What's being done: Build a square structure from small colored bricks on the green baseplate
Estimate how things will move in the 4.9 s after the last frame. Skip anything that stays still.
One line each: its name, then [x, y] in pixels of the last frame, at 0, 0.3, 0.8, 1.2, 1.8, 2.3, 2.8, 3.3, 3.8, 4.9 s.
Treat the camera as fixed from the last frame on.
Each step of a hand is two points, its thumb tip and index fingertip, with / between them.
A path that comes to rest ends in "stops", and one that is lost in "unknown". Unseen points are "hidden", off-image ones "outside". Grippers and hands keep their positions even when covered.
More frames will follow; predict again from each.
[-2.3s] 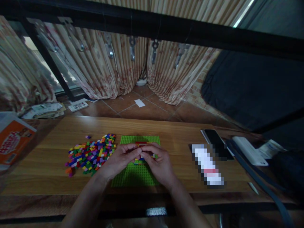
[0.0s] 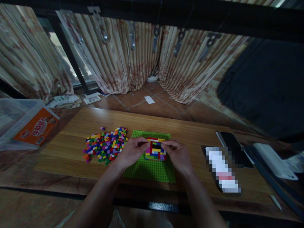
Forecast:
small lilac brick: hidden hidden hidden hidden hidden hidden [145, 146] [151, 144] [159, 142] [157, 145]
left hand: [151, 145]/[152, 148] [151, 146]/[152, 148] [152, 146]/[152, 148] [153, 143]/[155, 142] [122, 145]/[125, 146] [122, 145]/[125, 146] [148, 144]/[146, 144] [158, 143]/[156, 142] [158, 144]/[156, 143] [160, 145]/[159, 147]
right hand: [162, 145]/[161, 144] [162, 144]/[161, 144] [164, 145]/[163, 141] [167, 142]/[166, 141] [169, 141]/[168, 139] [169, 141]/[168, 139] [161, 146]/[159, 142] [157, 148]/[155, 141] [160, 144]/[158, 141] [160, 145]/[157, 146]

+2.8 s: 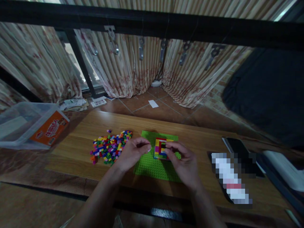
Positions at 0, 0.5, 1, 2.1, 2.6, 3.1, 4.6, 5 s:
small lilac brick: [150, 149] [156, 148] [164, 146] [162, 149] hidden hidden hidden hidden
left hand: [153, 147]/[151, 148] [163, 147]/[161, 146] [164, 148]/[161, 147] [166, 149]/[164, 152] [158, 145]/[157, 145] [158, 147]/[157, 148] [159, 148]/[157, 148] [161, 147]/[158, 146]
right hand: [166, 150]/[164, 146] [163, 152]/[160, 145] [165, 149]/[163, 145] [165, 149]/[163, 150] [176, 146]/[176, 148] [172, 147]/[171, 148] [170, 145]/[171, 147] [172, 142]/[170, 146]

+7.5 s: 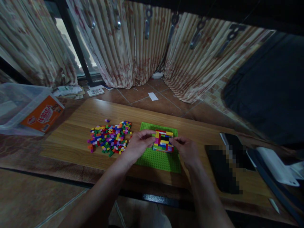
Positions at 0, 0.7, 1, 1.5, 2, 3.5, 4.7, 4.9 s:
left hand: [158, 139]/[157, 135] [155, 138]/[158, 133] [156, 139]/[159, 133] [158, 140]/[161, 137] [159, 141]/[161, 138] [126, 141]/[127, 140] [157, 135]/[161, 134] [159, 134]/[162, 134]
right hand: [168, 138]/[171, 141] [175, 134]/[174, 142] [175, 134]/[172, 141] [175, 135]/[173, 141] [172, 135]/[171, 137] [169, 136]/[172, 133] [173, 136]/[173, 134] [172, 136]/[172, 134]

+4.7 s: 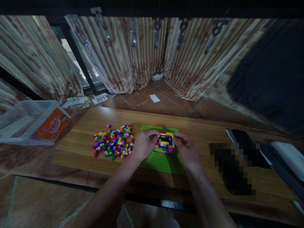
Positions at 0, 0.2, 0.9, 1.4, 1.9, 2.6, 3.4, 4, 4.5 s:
left hand: [157, 137]/[161, 136] [159, 136]/[162, 136] [158, 136]/[161, 130] [157, 138]/[162, 135] [144, 133]/[146, 125] [132, 146]/[133, 148] [140, 137]/[144, 139] [159, 137]/[161, 138] [160, 137]/[161, 139]
right hand: [173, 136]/[173, 134] [172, 137]/[172, 134] [165, 132]/[169, 127] [161, 134]/[167, 128] unknown

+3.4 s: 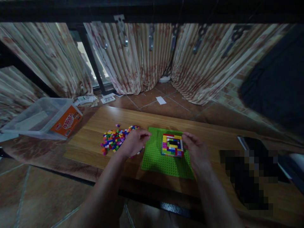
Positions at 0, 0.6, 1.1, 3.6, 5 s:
small purple brick: [118, 125] [118, 125] [118, 125] hidden [191, 134]
left hand: [149, 138]/[152, 140] [168, 140]/[170, 140] [169, 140]/[170, 141] [126, 125]/[129, 124] [159, 136]/[162, 136]

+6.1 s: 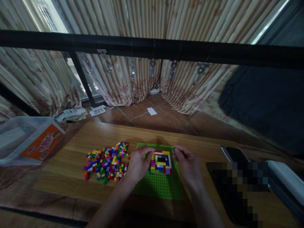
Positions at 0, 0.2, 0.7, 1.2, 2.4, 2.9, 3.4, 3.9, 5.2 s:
left hand: [152, 153]/[157, 152] [154, 154]/[159, 154] [155, 153]/[159, 154] [154, 153]/[157, 151] [156, 153]/[159, 149] [156, 153]/[159, 149] [156, 152]/[158, 148] [124, 145]/[126, 144] [115, 164]/[117, 163]
right hand: [174, 148]/[173, 148] [172, 147]/[170, 147] [171, 149]/[169, 147] [165, 151]/[162, 149] [159, 152]/[157, 153] [159, 153]/[158, 152] [159, 152]/[158, 153] [172, 149]/[170, 149] [169, 152]/[167, 152]

